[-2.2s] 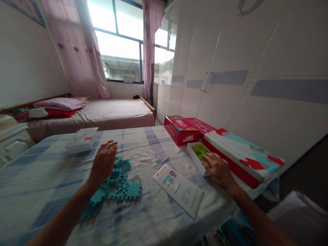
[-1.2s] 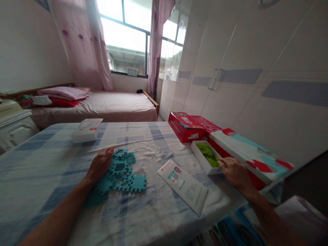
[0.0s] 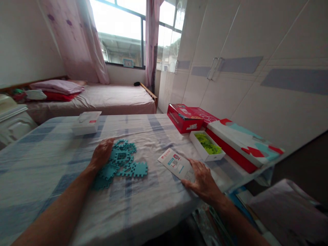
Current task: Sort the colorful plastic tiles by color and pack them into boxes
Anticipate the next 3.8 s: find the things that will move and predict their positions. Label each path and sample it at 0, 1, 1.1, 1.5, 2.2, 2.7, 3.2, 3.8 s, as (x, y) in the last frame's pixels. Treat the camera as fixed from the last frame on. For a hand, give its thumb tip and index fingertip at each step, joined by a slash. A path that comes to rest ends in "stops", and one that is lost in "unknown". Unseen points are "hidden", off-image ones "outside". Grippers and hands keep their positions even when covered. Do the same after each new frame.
white printed leaflet: (179, 169) (175, 176) (176, 178) (188, 171) (209, 144) (209, 141) (215, 144) (213, 140)
right hand: (184, 179)/(188, 159) (187, 204)/(182, 184) (188, 204)/(181, 185) (212, 187)/(202, 174) (222, 159)/(210, 148) (204, 152)/(209, 140) (215, 152)/(215, 142) (170, 144)/(168, 137)

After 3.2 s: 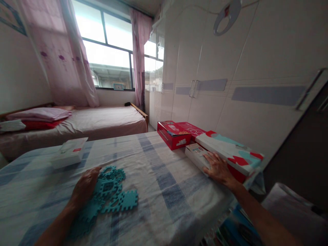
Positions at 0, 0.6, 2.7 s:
shallow white box: (67, 158) (67, 158) (152, 167)
clear plastic cover with red label: (72, 146) (72, 146) (139, 153)
left hand: (96, 170)/(102, 170) (98, 169)/(105, 170) (138, 169)/(130, 155)
right hand: (205, 165)/(203, 155) (159, 164)/(157, 156) (158, 153)/(157, 154)

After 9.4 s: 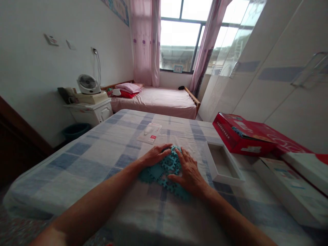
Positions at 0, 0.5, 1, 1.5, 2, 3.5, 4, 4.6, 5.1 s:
bunch of teal plastic tiles: (172, 161) (172, 160) (171, 161) (182, 155) (221, 148) (223, 165) stops
bunch of teal plastic tiles: (165, 182) (165, 182) (165, 182) (165, 182) (165, 182) (170, 192) (173, 186) (182, 201) (183, 200)
left hand: (171, 150)/(174, 145) (168, 142)/(175, 140) (166, 139)/(176, 141) (166, 140)/(175, 144) (168, 140)/(176, 145) (165, 138)/(174, 145) stops
right hand: (170, 175)/(176, 150) (172, 169)/(175, 149) (170, 170)/(173, 153) (181, 159)/(180, 149) (220, 149)/(224, 144) (178, 217)/(165, 178) (177, 189)/(171, 169) (189, 202)/(178, 183) (189, 214)/(181, 190)

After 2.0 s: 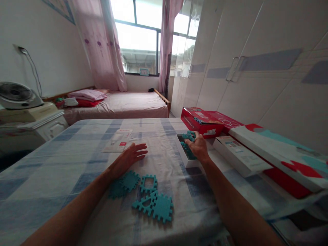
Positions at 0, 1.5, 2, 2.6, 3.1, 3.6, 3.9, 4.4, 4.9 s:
bunch of teal plastic tiles: (189, 138) (191, 152) stops
bunch of teal plastic tiles: (146, 197) (145, 194) (149, 187) (159, 198) (161, 197) (122, 190) (121, 188) (160, 146) (190, 146)
left hand: (136, 143)/(146, 146) (133, 142)/(145, 146) (133, 142)/(145, 146) (133, 142)/(144, 146) (131, 141)/(143, 144) (117, 136)/(130, 138) (117, 136)/(131, 139) (119, 136)/(133, 140) (122, 136)/(134, 141)
right hand: (187, 139)/(190, 133) (157, 218)/(138, 183) (154, 190)/(144, 172) (165, 197)/(153, 183) (167, 210)/(157, 190) (120, 194)/(122, 188) (119, 194)/(116, 186) (157, 144)/(160, 139) (196, 134)/(196, 136)

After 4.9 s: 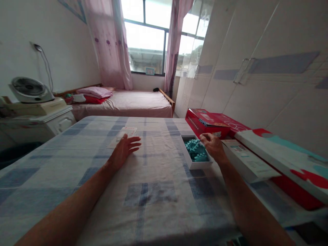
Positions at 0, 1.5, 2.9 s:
clear plastic cover with red label: (124, 136) (125, 137) (164, 129)
left hand: (127, 134)/(139, 139) (131, 140)/(121, 138) (165, 133)/(164, 131)

